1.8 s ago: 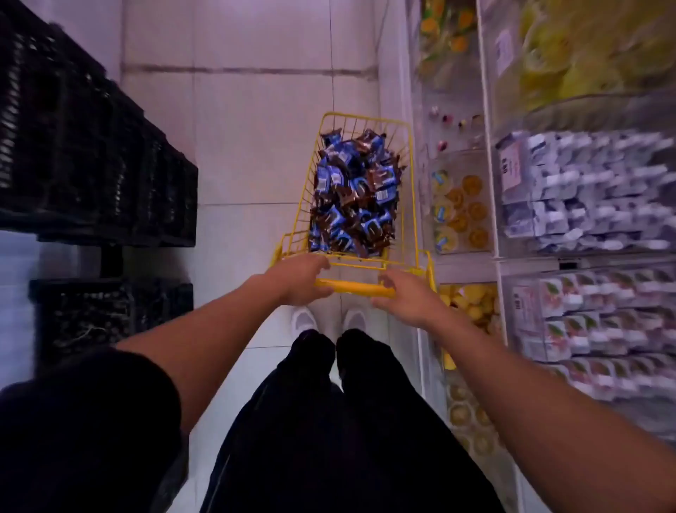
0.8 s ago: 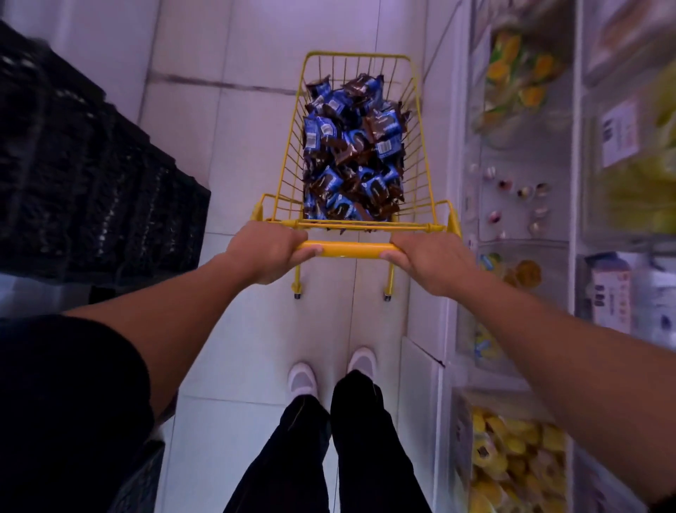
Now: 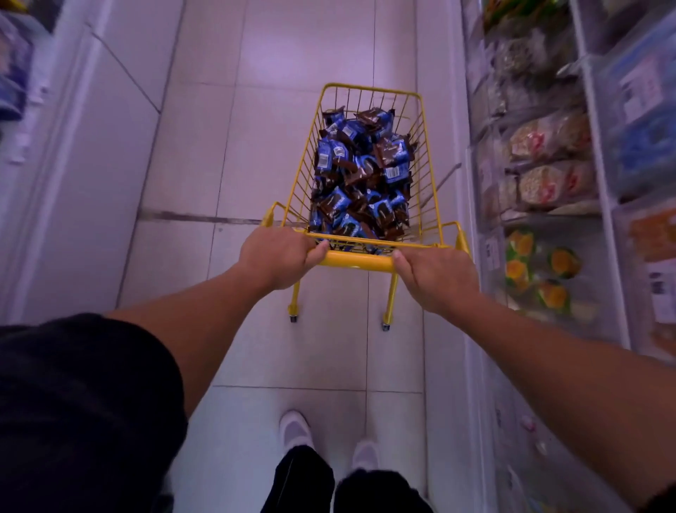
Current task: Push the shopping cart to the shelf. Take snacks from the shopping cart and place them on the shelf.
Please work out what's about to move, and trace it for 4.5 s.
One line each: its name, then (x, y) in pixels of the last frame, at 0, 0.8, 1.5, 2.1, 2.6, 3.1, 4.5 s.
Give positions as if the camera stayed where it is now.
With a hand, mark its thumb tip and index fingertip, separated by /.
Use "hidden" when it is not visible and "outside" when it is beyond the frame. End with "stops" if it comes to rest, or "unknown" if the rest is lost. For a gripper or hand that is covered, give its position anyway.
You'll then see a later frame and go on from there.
yellow shopping cart: (363, 193) outside outside outside outside outside outside
left hand: (329, 241)/(304, 254) outside/(307, 6) outside outside outside outside outside
right hand: (397, 249)/(409, 265) outside/(386, 4) outside outside outside outside outside

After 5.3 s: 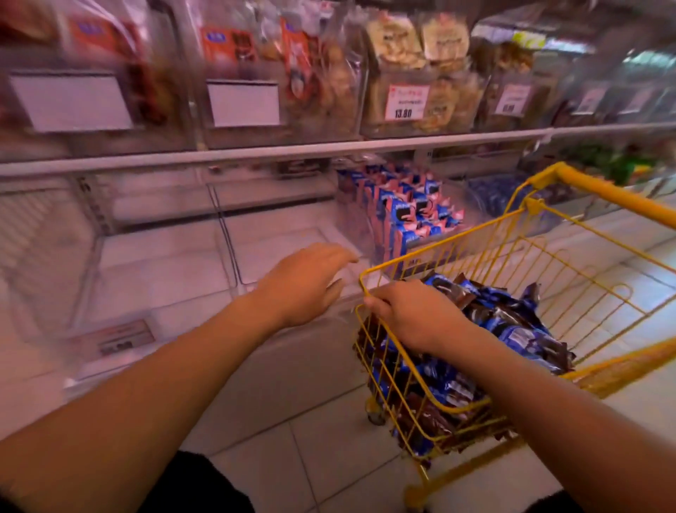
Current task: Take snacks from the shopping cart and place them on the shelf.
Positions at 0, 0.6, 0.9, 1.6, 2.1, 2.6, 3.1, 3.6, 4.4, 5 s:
yellow shopping cart: (496, 333) (464, 311) (464, 311) (510, 316) (509, 314) (495, 337) stops
clear plastic bin: (285, 238) (275, 232) (278, 241) (290, 249) stops
bunch of blue-brown snack packets: hidden hidden hidden hidden hidden hidden (452, 303) (458, 314) (456, 272) (463, 272)
left hand: (342, 281)/(354, 258) (294, 272)/(298, 264) (300, 268)/(298, 270) (319, 289)/(308, 293) (432, 264)/(425, 256) (454, 341)/(462, 287) (470, 260)/(451, 260) (471, 307)/(435, 295) (473, 240)/(475, 243) (466, 248)/(488, 257)
right hand: (366, 297)/(384, 312) (320, 265)/(330, 268) (338, 276)/(342, 241) (408, 277)/(414, 285) (476, 283)/(473, 240) (511, 343)/(475, 270) (481, 298)/(480, 290) (494, 344)/(476, 309) (487, 274)/(480, 251) (501, 273)/(486, 240)

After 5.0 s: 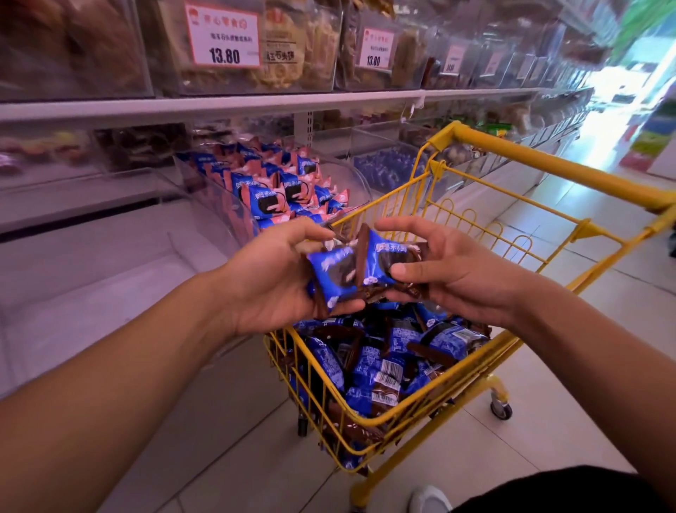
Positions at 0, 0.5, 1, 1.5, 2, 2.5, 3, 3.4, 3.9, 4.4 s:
bunch of blue-brown snack packets: (361, 268) (360, 271) (354, 273) (315, 258) (90, 251) (82, 286) (60, 293) (39, 293) stops
bunch of blue-brown snack packets: hidden hidden hidden hidden hidden hidden hidden hidden (387, 291) (369, 274)
left hand: (344, 250)/(377, 255) (343, 261)/(354, 248) (328, 245)/(349, 250) (293, 289)/(308, 241) outside outside outside (333, 322)/(324, 287) (361, 318)/(341, 306) (342, 243)/(347, 252)
right hand: (394, 276)/(372, 231) (393, 272)/(369, 247) (373, 286)/(354, 237) (312, 289)/(299, 234) (8, 264)/(22, 249) (27, 314)/(48, 272) (18, 295)/(34, 245) (395, 350)/(386, 298) (419, 325)/(400, 287) (395, 271)/(387, 263)

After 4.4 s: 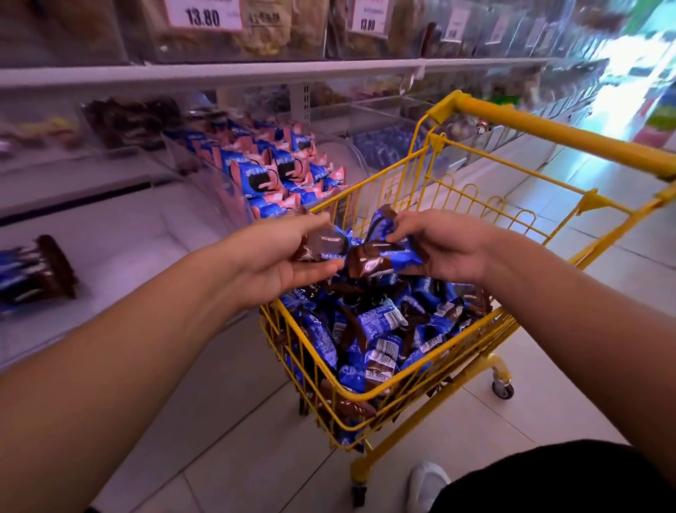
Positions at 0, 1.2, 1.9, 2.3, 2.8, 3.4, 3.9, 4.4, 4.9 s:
bunch of blue-brown snack packets: (361, 250) (356, 241) (361, 224) (342, 230) (339, 218) (347, 208) (346, 199) (300, 195) (61, 290)
left hand: (332, 217)/(337, 227) (368, 230)/(363, 240) (350, 238)/(337, 212) (352, 247)/(342, 210) (337, 229)/(321, 192) (330, 213)/(322, 194) (333, 213)/(326, 189) (243, 215)/(241, 181) outside
right hand: (388, 246)/(379, 238) (347, 215)/(362, 194) (382, 204)/(367, 196) (392, 189)/(408, 160) (356, 240)/(355, 217) (384, 181)/(388, 184) (359, 198)/(340, 198) (279, 222)/(248, 202) (30, 315)/(17, 285)

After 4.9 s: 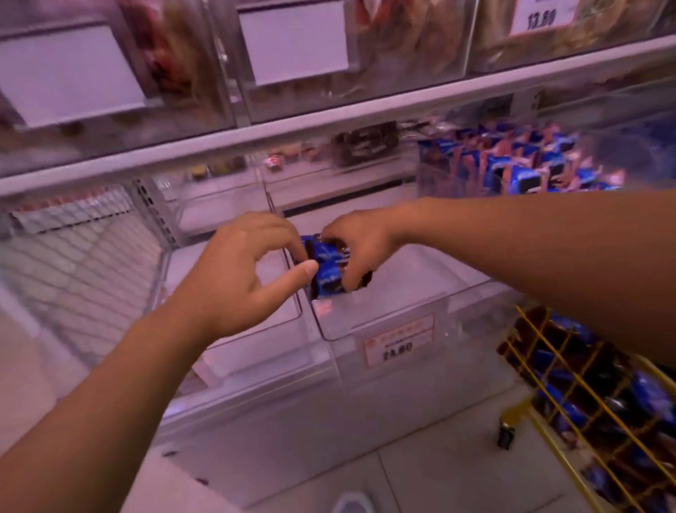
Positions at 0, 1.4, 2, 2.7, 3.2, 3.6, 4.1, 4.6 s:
bunch of blue-brown snack packets: hidden hidden (670, 299) (664, 309) outside outside outside outside
left hand: (316, 261)/(307, 263) outside/(663, 301) (598, 359)/(599, 329) (602, 362)/(591, 331) (621, 330)/(623, 330) outside outside/(638, 351) outside
right hand: (344, 287)/(334, 263) outside outside/(654, 277) outside/(637, 284) outside outside outside outside

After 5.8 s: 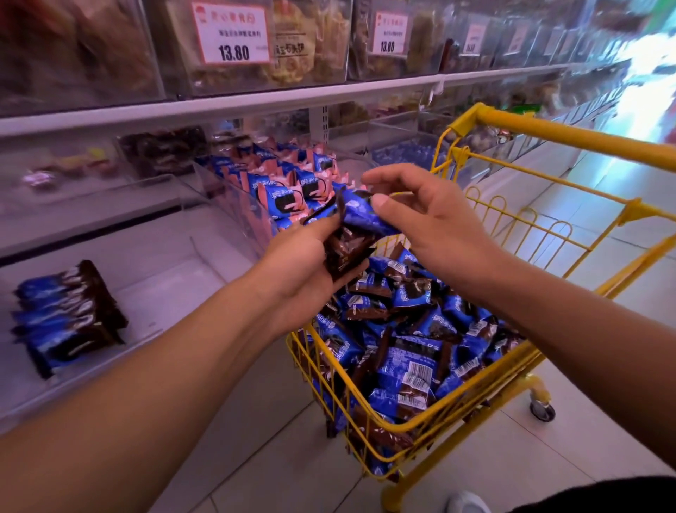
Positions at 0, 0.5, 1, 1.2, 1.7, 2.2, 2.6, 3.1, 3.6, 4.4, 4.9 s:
bunch of blue-brown snack packets: (354, 224) (349, 215) (229, 230) (116, 246) (98, 367) (88, 364) stops
bunch of blue-brown snack packets: hidden hidden hidden hidden hidden hidden hidden (388, 277) (377, 259) (391, 249) (377, 229)
left hand: (343, 216)/(357, 213) (315, 206)/(340, 202) (138, 180)/(217, 195) outside outside (53, 272)/(51, 289) (377, 348)/(363, 301) (374, 290)/(372, 288) (366, 241)/(351, 257) (358, 257)/(355, 232) (357, 203)/(375, 212)
right hand: (374, 201)/(361, 184) (352, 213)/(372, 211) (178, 270)/(173, 221) (54, 299)/(54, 260) (72, 394)/(15, 332) (100, 233)/(117, 247) (419, 328)/(395, 252) (404, 305)/(386, 254) (399, 272)/(415, 270) (421, 256)/(413, 245) (412, 214)/(391, 208)

